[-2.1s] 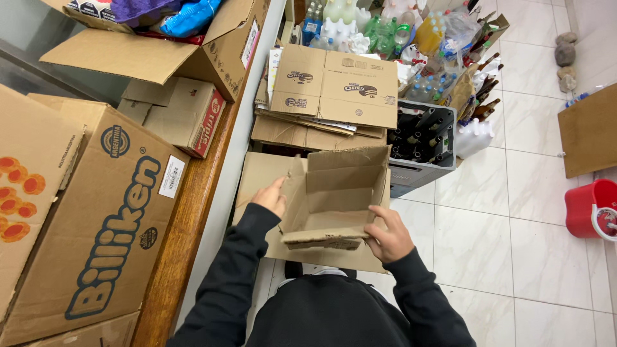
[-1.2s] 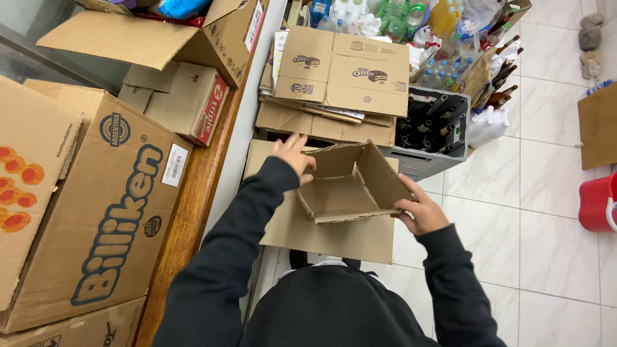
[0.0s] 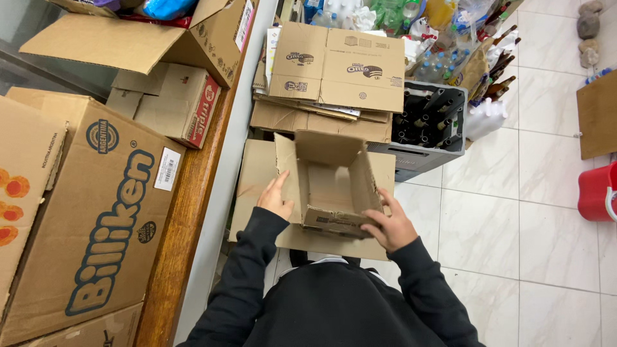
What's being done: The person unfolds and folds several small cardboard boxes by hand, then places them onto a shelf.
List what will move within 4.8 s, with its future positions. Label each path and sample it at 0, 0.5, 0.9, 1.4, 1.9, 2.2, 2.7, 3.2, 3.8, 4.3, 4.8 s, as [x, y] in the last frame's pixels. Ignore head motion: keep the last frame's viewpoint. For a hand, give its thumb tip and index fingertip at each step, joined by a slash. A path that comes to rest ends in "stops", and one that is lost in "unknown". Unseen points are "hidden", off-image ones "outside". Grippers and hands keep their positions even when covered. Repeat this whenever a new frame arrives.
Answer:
small cardboard box with blue Triple label: [330, 186] [328, 183] [331, 183] [330, 186] [332, 196] [329, 200] stops
left hand: [288, 202]/[286, 170] [302, 178]/[306, 163] [294, 151]/[298, 138] [291, 163]/[311, 142] [297, 172]/[318, 153] [292, 178]/[303, 159] [294, 180]/[297, 156] [322, 186]/[313, 167] [307, 186]/[315, 173] [315, 185]/[315, 186] [310, 207]/[324, 193]
right hand: [363, 223]/[362, 209] [363, 228]/[368, 223] [364, 230]/[368, 225] [361, 218]/[367, 221] [348, 213]/[359, 206] [348, 214]/[358, 209] [345, 216]/[359, 203] [343, 215]/[346, 186] [327, 189]/[345, 165] [355, 188]/[361, 159] [330, 189]/[345, 160]

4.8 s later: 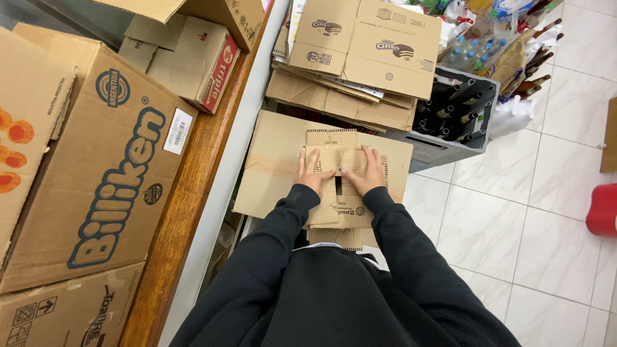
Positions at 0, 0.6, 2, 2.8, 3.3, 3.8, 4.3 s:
left hand: [318, 187]/[335, 174] [316, 170]/[309, 163] [351, 195]/[315, 154] [334, 198]/[319, 159] [318, 199]/[310, 154] [330, 203]/[328, 168] [333, 196]/[334, 180]
right hand: [342, 171]/[361, 143] [363, 173]/[374, 176] [362, 236]/[373, 196] [354, 206]/[361, 184] [332, 201]/[346, 190] [327, 197]/[350, 184] [339, 168]/[366, 155]

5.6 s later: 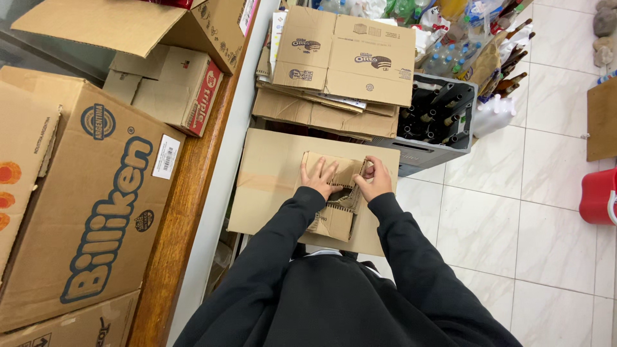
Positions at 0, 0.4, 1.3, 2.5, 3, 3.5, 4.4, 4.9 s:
small cardboard box with blue Triple label: [331, 195] [329, 192] [333, 191] [329, 212] [296, 257] [273, 229] [253, 140] [218, 92]
left hand: [330, 189]/[342, 183] [320, 180]/[318, 176] [308, 182]/[299, 174] [308, 251]/[293, 234] [300, 312]/[271, 289] [278, 285]/[253, 257] [274, 193]/[243, 196] [225, 142]/[206, 146]
right hand: [356, 178]/[367, 158] [347, 181]/[356, 163] [346, 195]/[366, 176] [361, 206]/[356, 191] [334, 234]/[317, 214] [318, 208]/[298, 197] [172, 30]/[155, 14] [186, 9]/outside

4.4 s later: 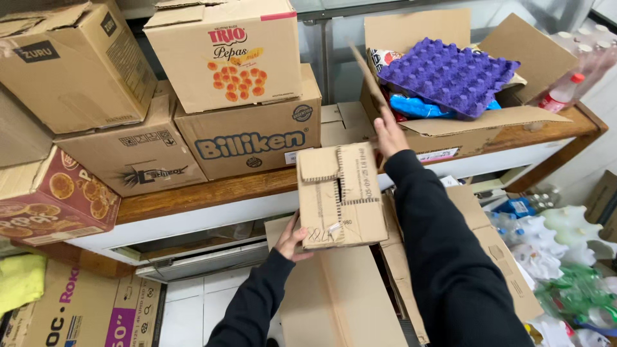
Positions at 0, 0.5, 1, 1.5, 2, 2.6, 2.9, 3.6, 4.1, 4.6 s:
small cardboard box with blue Triple label: [340, 196] [359, 158] [360, 134] [360, 118] [361, 106] [350, 108] stops
brown Oreo cardboard box: [492, 251] [492, 251] [492, 251] [492, 251] [492, 251] [492, 251] [492, 251] [492, 251] [492, 251] [465, 253]
left hand: [309, 226]/[297, 210] [328, 177]/[320, 170] [340, 141]/[330, 149] [331, 125]/[328, 144] [337, 148]/[325, 133] [329, 242]/[324, 228] [317, 309]/[318, 300] [333, 327]/[341, 320] [348, 323]/[352, 311] [389, 330]/[391, 319]
right hand: [378, 116]/[382, 105] [391, 115]/[393, 105] [390, 122]/[395, 111] [354, 161]/[367, 140] [345, 159]/[357, 135] [342, 178]/[351, 156] [352, 290]/[357, 271] outside outside [472, 332]/outside

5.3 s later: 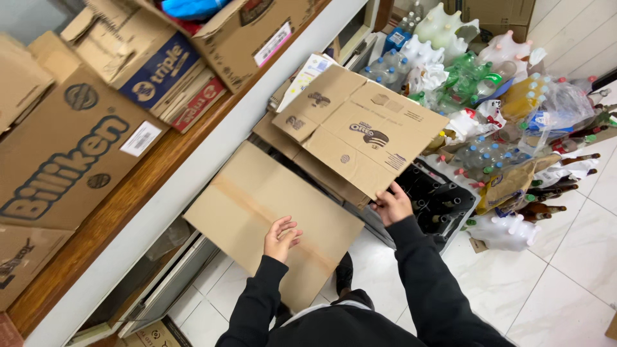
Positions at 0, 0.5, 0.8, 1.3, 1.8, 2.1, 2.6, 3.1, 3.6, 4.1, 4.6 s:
brown Oreo cardboard box: [359, 131] [284, 243] [268, 254] [275, 242] [270, 240] [271, 233] [245, 242] [260, 239] [271, 241] [271, 240] [275, 237]
left hand: [295, 231]/[289, 216] [191, 248]/[223, 249] [172, 257]/[193, 243] [206, 237]/[205, 221] [210, 201]/[215, 192] [233, 223]/[238, 200] [219, 261]/[235, 225] [219, 239]/[239, 210] [225, 244]/[241, 215] [235, 268]/[261, 242] [268, 263]/[263, 245]
right hand: [373, 192]/[379, 175] [341, 319]/[342, 292] [334, 337]/[327, 316] [348, 272]/[352, 258] [326, 271]/[346, 258] [293, 266]/[326, 263] [224, 338]/[264, 289] [250, 300]/[251, 279] [276, 263]/[287, 261] [289, 219]/[316, 211] [303, 210]/[324, 199]

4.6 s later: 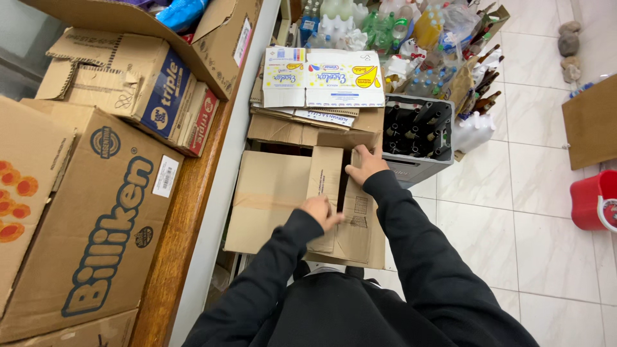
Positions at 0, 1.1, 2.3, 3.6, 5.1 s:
brown Oreo cardboard box: [342, 198] [336, 203] [327, 200] [328, 208] [322, 202]
left hand: [349, 222]/[330, 217] [328, 171]/[332, 154] [285, 201]/[269, 195] [282, 208]/[271, 195] [298, 222]/[299, 194]
right hand: [347, 167]/[358, 150] [359, 167]/[368, 150] [363, 207]/[371, 200] [370, 240]/[380, 217] [344, 258]/[346, 251]

